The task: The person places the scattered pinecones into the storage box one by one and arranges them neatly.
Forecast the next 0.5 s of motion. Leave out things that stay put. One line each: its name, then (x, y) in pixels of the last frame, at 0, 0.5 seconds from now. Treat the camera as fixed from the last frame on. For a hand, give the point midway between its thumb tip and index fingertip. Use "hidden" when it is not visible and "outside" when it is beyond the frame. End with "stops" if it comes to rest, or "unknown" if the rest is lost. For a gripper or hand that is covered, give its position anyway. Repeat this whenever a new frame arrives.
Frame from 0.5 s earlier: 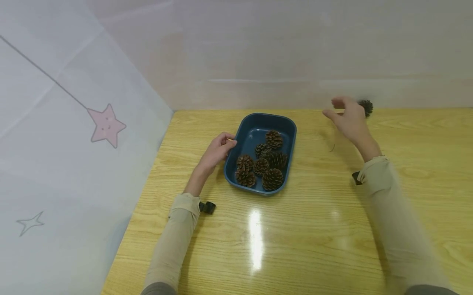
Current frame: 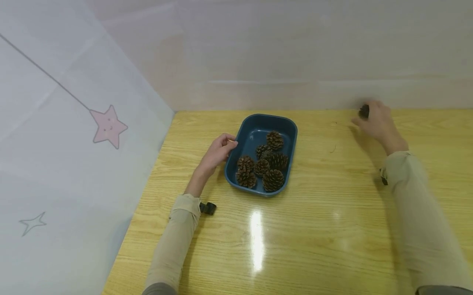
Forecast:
dark brown pinecone: (365, 111) (356, 117)

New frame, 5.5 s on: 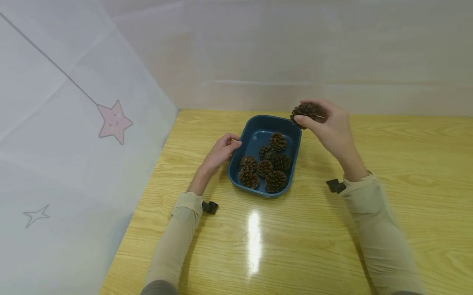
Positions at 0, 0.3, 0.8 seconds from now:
dark brown pinecone: (305, 115) (299, 113) (291, 113)
right hand: (291, 109) (287, 110) (277, 110)

